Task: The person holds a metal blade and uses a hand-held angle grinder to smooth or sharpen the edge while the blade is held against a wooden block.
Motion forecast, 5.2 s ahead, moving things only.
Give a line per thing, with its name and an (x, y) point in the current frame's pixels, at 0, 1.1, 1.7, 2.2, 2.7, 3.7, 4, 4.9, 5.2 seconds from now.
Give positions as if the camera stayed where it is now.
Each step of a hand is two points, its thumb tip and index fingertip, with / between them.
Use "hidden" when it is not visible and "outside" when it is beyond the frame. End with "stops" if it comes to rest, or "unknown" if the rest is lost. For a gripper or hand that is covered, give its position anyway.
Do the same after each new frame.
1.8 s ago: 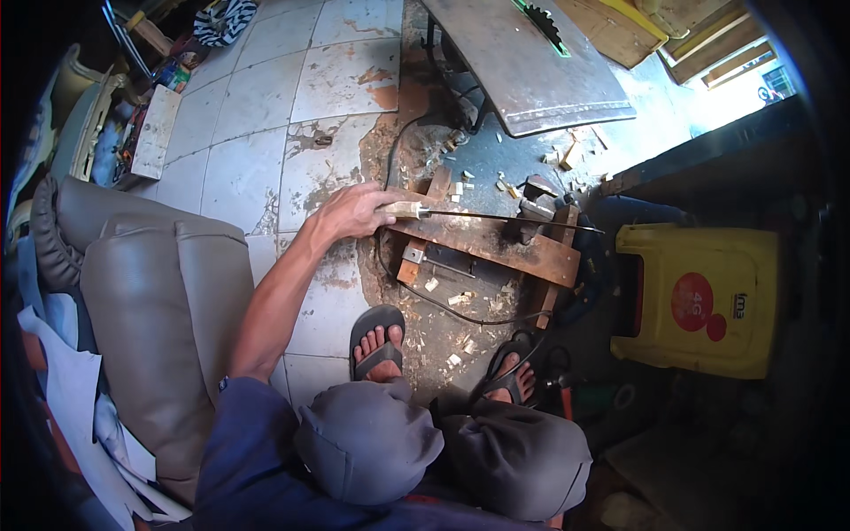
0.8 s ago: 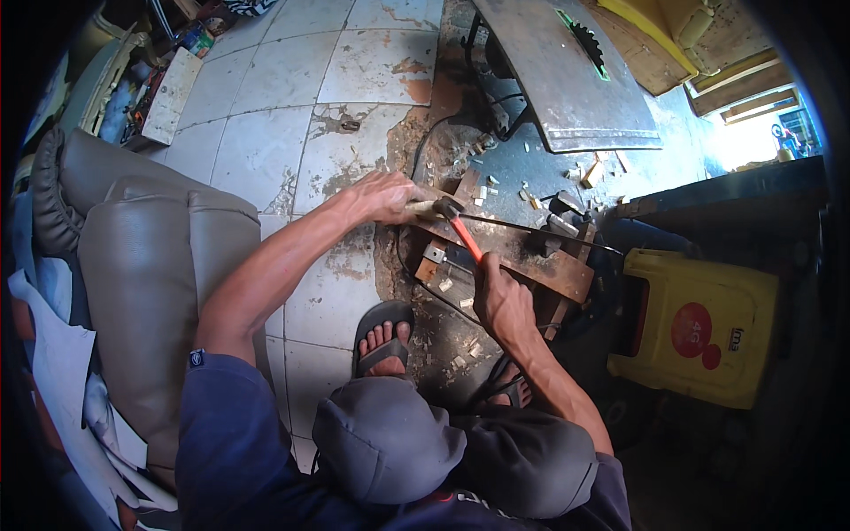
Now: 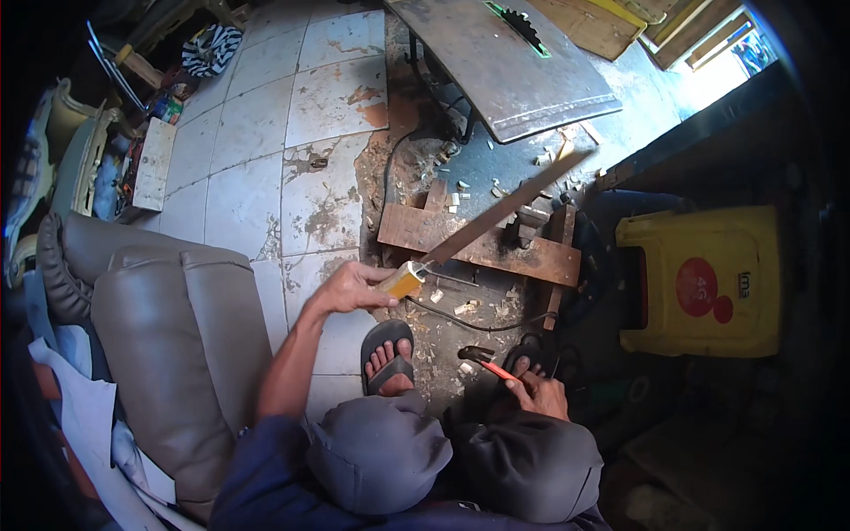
machete with curved wooden handle: (471, 230) (393, 295) (401, 279) (393, 284) (429, 186) (419, 210) (412, 211) (420, 251) (431, 245)
claw hammer with orange handle: (495, 369) (498, 340) stops
left hand: (397, 302)/(403, 277) (444, 304)/(449, 299) (446, 320)/(461, 311) (425, 300)/(437, 308) (478, 489)/(492, 458) (482, 440)/(501, 401) (481, 438)/(497, 399) (404, 297)/(392, 199) (322, 273)/(279, 190)
right hand: (508, 381)/(517, 379) (502, 301)/(522, 280) (499, 288)/(514, 287) (482, 292)/(497, 286) (506, 269)/(526, 263) (515, 282)/(536, 277) (518, 278)/(535, 270) (528, 294)/(545, 280) (532, 294)/(549, 279)

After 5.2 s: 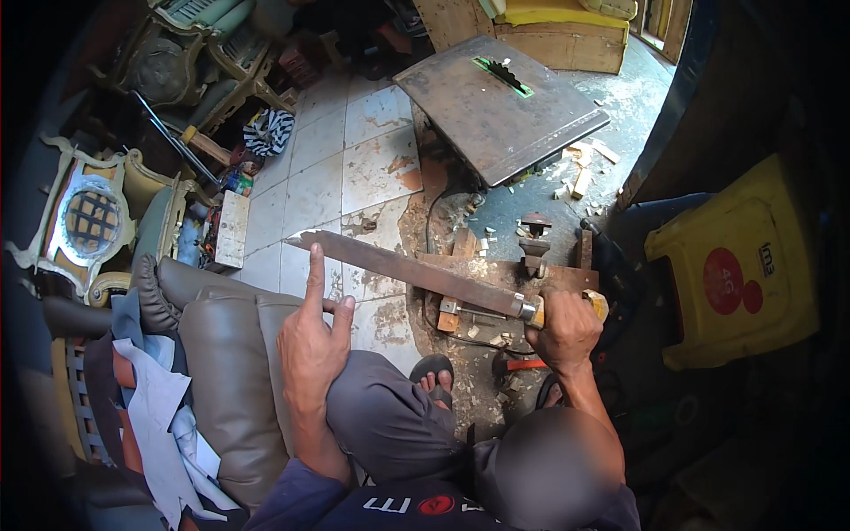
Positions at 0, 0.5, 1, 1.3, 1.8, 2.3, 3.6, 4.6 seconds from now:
machete with curved wooden handle: (438, 280) (389, 218) (418, 202) (386, 231) (357, 228) (354, 224) (357, 221) (363, 208)
left hand: (344, 301)/(310, 246) (466, 299)/(457, 260) (445, 283)/(441, 254) (402, 270)/(406, 249) (371, 265)/(373, 243) (368, 266)/(367, 243) (370, 267)/(366, 243) (346, 255)/(382, 243)
right hand: (538, 316)/(546, 298) (445, 325)/(461, 283) (440, 327)/(469, 265) (477, 336)/(490, 298) (519, 395)/(526, 388) (518, 380)/(523, 371) (520, 380)/(526, 374) (377, 296)/(382, 295)

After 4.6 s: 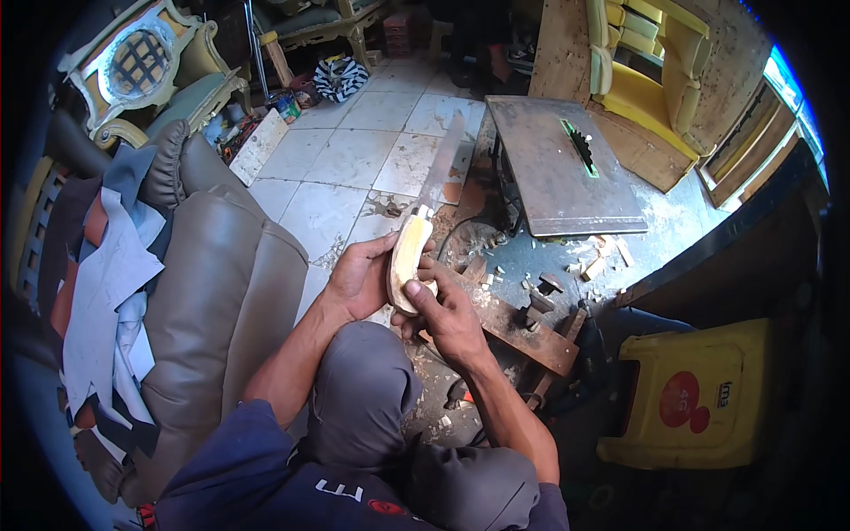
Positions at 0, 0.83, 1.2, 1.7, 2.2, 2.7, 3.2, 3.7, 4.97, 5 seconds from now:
machete with curved wooden handle: (429, 196) (424, 188) (427, 186) (436, 165) (456, 179) (469, 186) (476, 195) (473, 191) (396, 165) (397, 166)
left hand: (391, 229)/(424, 235) (349, 219)/(391, 219) (347, 218)/(391, 218) (327, 227)/(384, 224) (327, 236)/(384, 231) (337, 235)/(399, 239) (347, 234)/(406, 237) (346, 231)/(406, 236) (392, 242)/(415, 215) (392, 242)/(415, 215)
right hand: (407, 280)/(403, 281) (411, 342)/(412, 338) (413, 345)/(414, 338) (419, 347)/(421, 338) (421, 346)/(426, 335) stops

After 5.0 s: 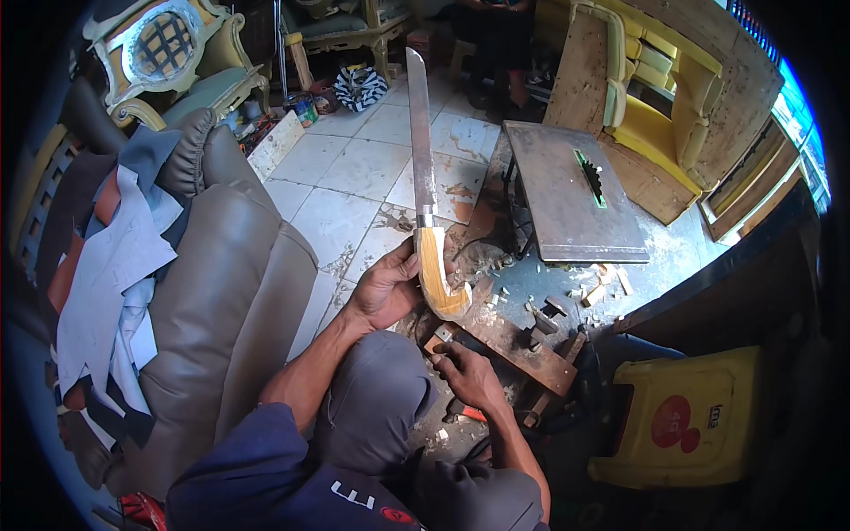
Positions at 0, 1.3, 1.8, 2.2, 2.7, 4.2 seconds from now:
machete with curved wooden handle: (424, 183) (432, 184) (435, 185) (437, 181) (437, 195) (514, 325)
left hand: (413, 256)/(435, 232) (414, 261)/(439, 234) (413, 264)/(441, 235) (413, 272)/(441, 242) (408, 286)/(434, 256) (442, 311)/(468, 293)
right hand: (435, 358)/(439, 351) (439, 357)/(443, 349) (439, 358)/(443, 349) (437, 359)/(440, 351) (429, 356)/(432, 349) (553, 510)/(555, 518)

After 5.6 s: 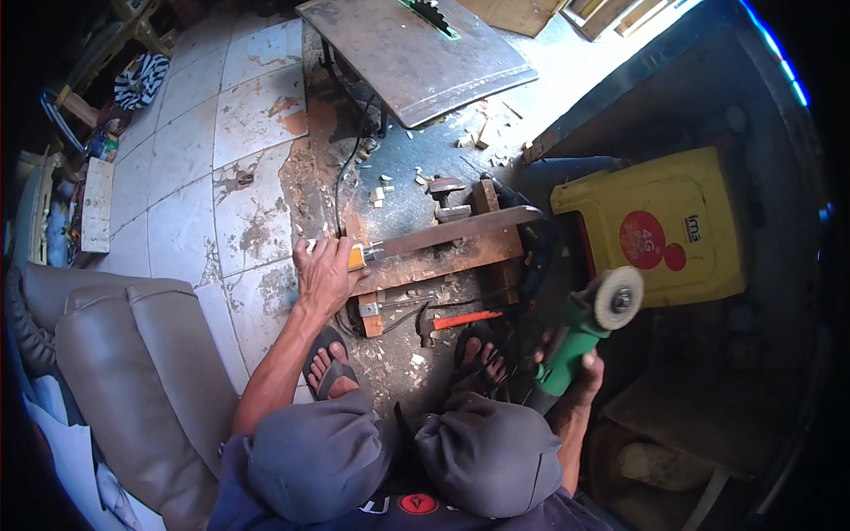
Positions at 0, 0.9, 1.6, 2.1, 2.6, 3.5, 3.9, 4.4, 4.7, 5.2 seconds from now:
machete with curved wooden handle: (422, 239) (411, 265) (411, 265) (411, 265) (411, 265) (390, 282) stops
green angle grinder: (575, 342) (563, 313) (561, 330) (569, 391) (528, 345) (431, 321) (433, 322) (430, 323) (426, 324) (422, 323)
left hand: (368, 272)/(348, 246) (477, 346)/(479, 303) (483, 382)/(519, 323) (472, 432)/(534, 373) (363, 276)/(358, 237) (332, 311)/(335, 282) stops
right hand: (588, 357)/(562, 324) (578, 321)/(561, 287) (581, 333)/(567, 305) (595, 391)/(582, 365) (514, 347)/(530, 327) (422, 351)/(454, 313) (424, 347)/(454, 315) (421, 351)/(452, 321) (419, 352)/(448, 321) (415, 352)/(445, 319)

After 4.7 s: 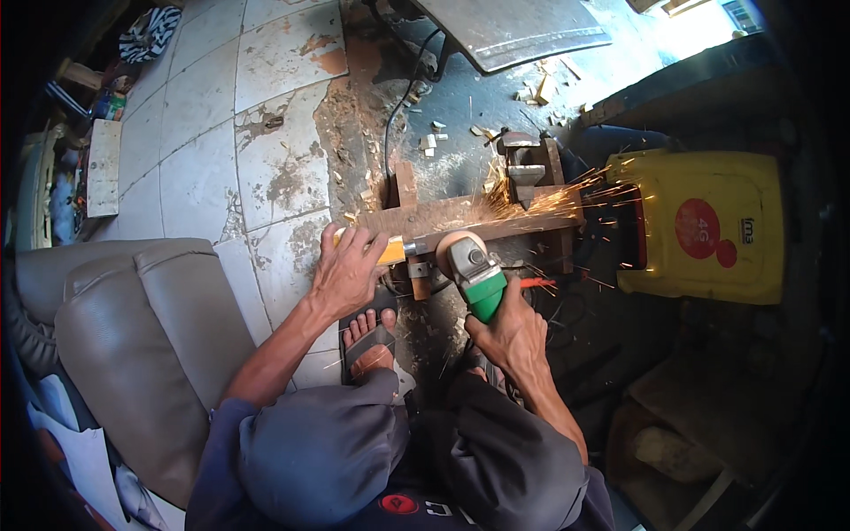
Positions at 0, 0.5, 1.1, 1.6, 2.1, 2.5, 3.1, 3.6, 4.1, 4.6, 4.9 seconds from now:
green angle grinder: (482, 287) (478, 285) (489, 275) (499, 274) (506, 274) (508, 271) (520, 278) (526, 280) (505, 281) (500, 279) (499, 273)
right hand: (474, 317)/(506, 284) (469, 317)/(503, 282) (478, 307)/(513, 271) (490, 310)/(521, 276) (492, 306)/(525, 272) (495, 304)/(530, 273) (503, 304)/(538, 278) (507, 304)/(542, 278) (493, 310)/(527, 278) (487, 309)/(522, 275) (487, 304)/(522, 268)

